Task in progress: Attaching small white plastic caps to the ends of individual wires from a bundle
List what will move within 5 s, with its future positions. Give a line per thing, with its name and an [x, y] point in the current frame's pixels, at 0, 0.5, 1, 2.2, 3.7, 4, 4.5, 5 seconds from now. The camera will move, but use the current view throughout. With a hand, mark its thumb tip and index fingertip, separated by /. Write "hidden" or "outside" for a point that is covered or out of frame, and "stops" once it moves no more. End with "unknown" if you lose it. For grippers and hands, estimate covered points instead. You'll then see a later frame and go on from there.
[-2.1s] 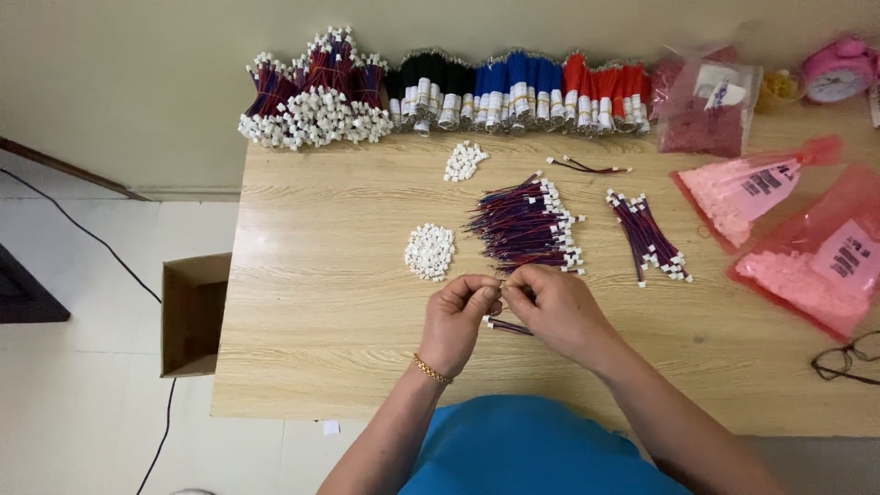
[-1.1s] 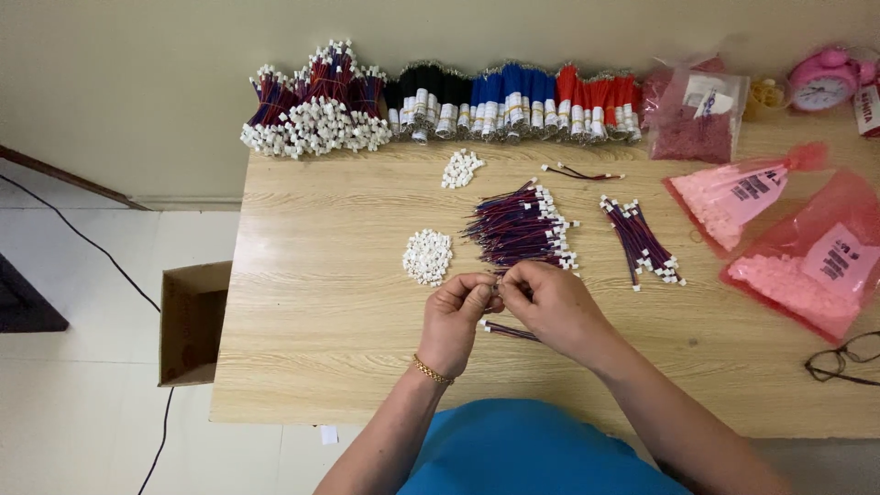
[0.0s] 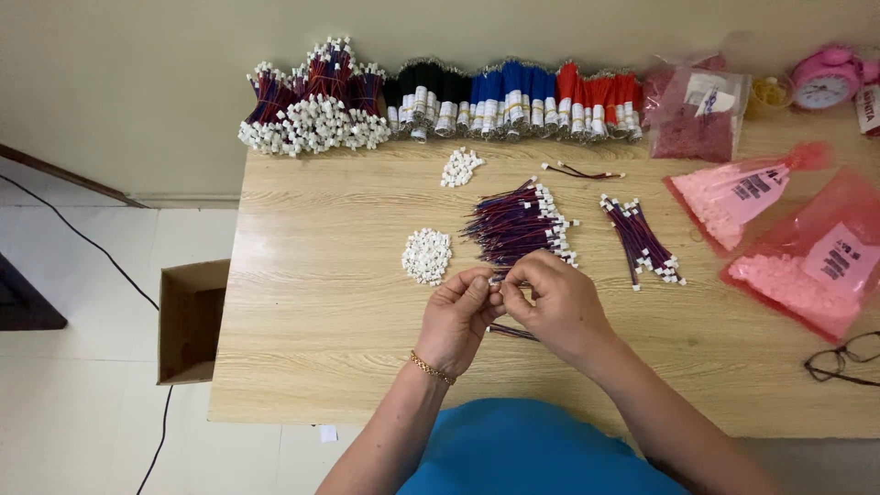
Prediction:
red, blue and black wire set with white connector: [499, 282] [502, 289] [518, 329] hidden hidden hidden hidden hidden
red, blue and black wire set with white connector: hidden hidden [533, 282] [546, 279] [507, 276] stops
left hand: [483, 280]/[489, 274] [491, 290]/[494, 285] [478, 323]/[478, 316] [505, 288]/[510, 286] [497, 279]/[497, 278] [499, 276]/[498, 276] [494, 276]/[498, 280] [491, 273]/[497, 269]
right hand: [507, 281]/[511, 290] [505, 292]/[511, 298] [566, 294]/[576, 281] [592, 275]/[592, 264] [520, 282]/[519, 284] stops

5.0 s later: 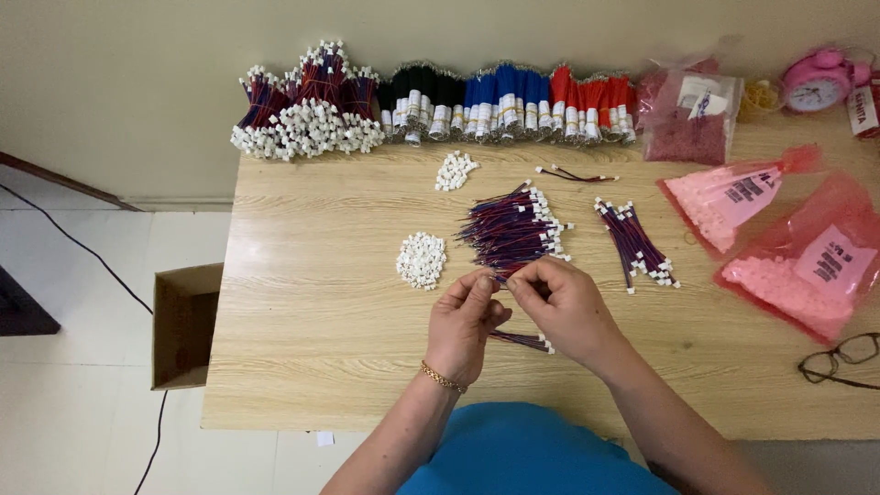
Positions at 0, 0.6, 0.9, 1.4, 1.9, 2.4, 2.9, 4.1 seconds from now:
red, blue and black wire set with white connector: [502, 282] [497, 282] [486, 303] [491, 310] [495, 294] stops
left hand: [486, 278]/[491, 274] [483, 281]/[488, 282] [475, 303]/[479, 305] [435, 295]/[435, 287] [457, 290]/[454, 283] [481, 303]/[481, 291] [482, 305]/[484, 294] [490, 303]/[491, 294]
right hand: [515, 285]/[514, 285] [507, 284]/[504, 282] [492, 307]/[493, 305] [493, 317]/[496, 320] [501, 303]/[502, 307] [496, 305]/[503, 312] [507, 312]/[509, 317] [501, 299]/[505, 305]

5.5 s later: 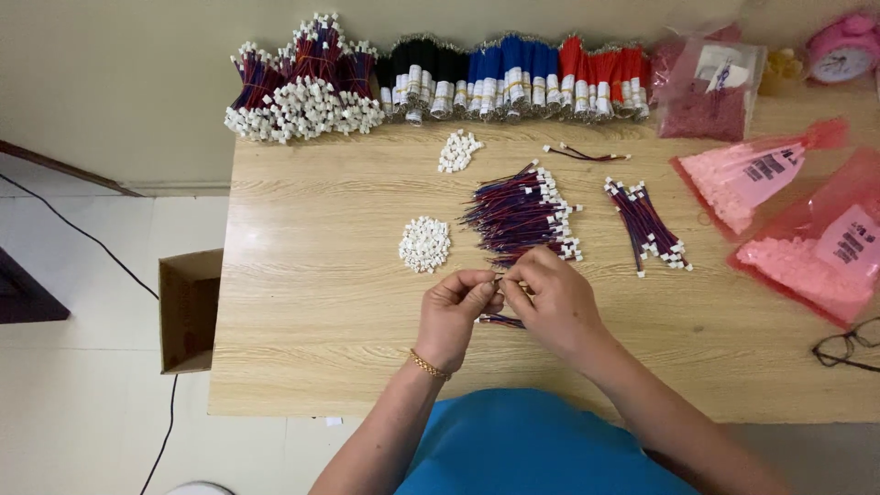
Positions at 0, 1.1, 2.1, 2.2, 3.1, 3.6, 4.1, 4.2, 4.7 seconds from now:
red, blue and black wire set with white connector: hidden [528, 277] [525, 286] [520, 282] [500, 267] [512, 257] [493, 283] stops
left hand: [488, 285]/[491, 276] [496, 299]/[499, 278] [537, 288]/[541, 275] [526, 281]/[529, 272] [494, 266]/[499, 264] [470, 275]/[474, 278] [486, 285]/[491, 286] [487, 287]/[490, 287] [483, 275]/[484, 277]
right hand: [507, 282]/[512, 287] [546, 293]/[551, 283] [533, 286]/[531, 275] [527, 285]/[530, 258] [504, 265]/[500, 246] [560, 239]/[557, 240] [500, 277]/[501, 279] [500, 286]/[503, 284] [505, 281]/[506, 282]

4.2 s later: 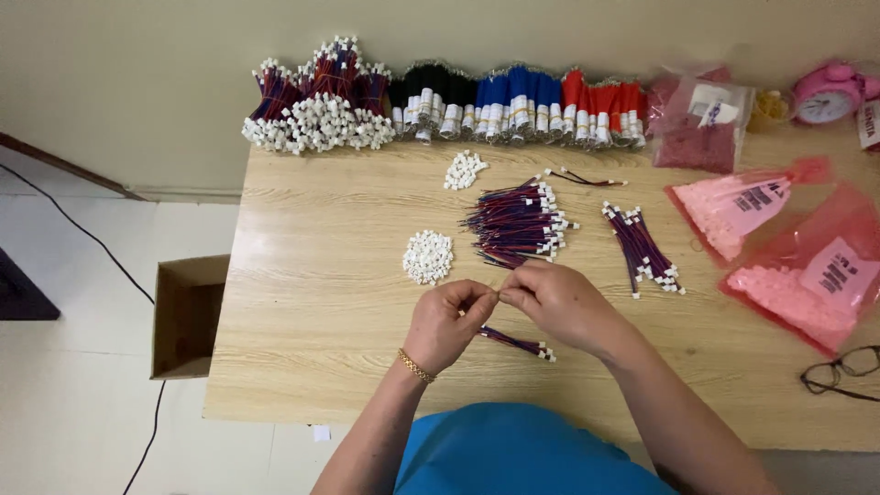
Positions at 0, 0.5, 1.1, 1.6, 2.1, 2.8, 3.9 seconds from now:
red, blue and black wire set with white connector: [498, 293] [496, 289] [489, 312] [492, 305] [497, 300] [501, 294] [501, 293]
left hand: [491, 297]/[494, 298] [487, 286]/[488, 288] [480, 310]/[482, 312] [439, 292]/[428, 283] [442, 287]/[438, 284] [472, 284]/[484, 280] [482, 290]/[489, 287]
right hand: [505, 296]/[507, 295] [509, 292]/[509, 294] [494, 313]/[491, 307] [494, 312]/[496, 314] [501, 310]/[501, 310] [503, 302]/[506, 305] [507, 300]/[513, 305]

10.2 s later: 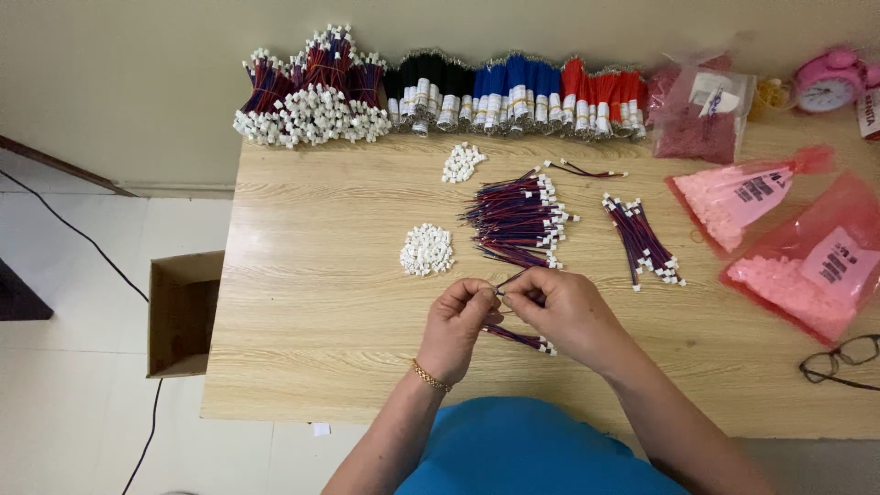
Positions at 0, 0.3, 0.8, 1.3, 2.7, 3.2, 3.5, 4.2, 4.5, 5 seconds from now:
red, blue and black wire set with white connector: [506, 285] [503, 288] [504, 287] [502, 287] [502, 286] [499, 286] [493, 287] [501, 284] [502, 283] [502, 316]
left hand: [492, 290]/[492, 293] [490, 290]/[494, 291] [488, 288]/[494, 292] [486, 288]/[491, 294] [484, 291]/[490, 285] [484, 281]/[491, 276] [478, 276]/[485, 271] [484, 280]/[491, 275] [492, 288]/[498, 283] [470, 308]/[471, 306]
right hand: [511, 298]/[508, 297] [513, 296]/[512, 298] [516, 296]/[514, 300] [511, 293]/[513, 297] [503, 299]/[507, 299] [501, 289]/[498, 292] [499, 292]/[500, 294] [508, 289]/[513, 293] [505, 290]/[512, 294] [538, 289]/[540, 282]

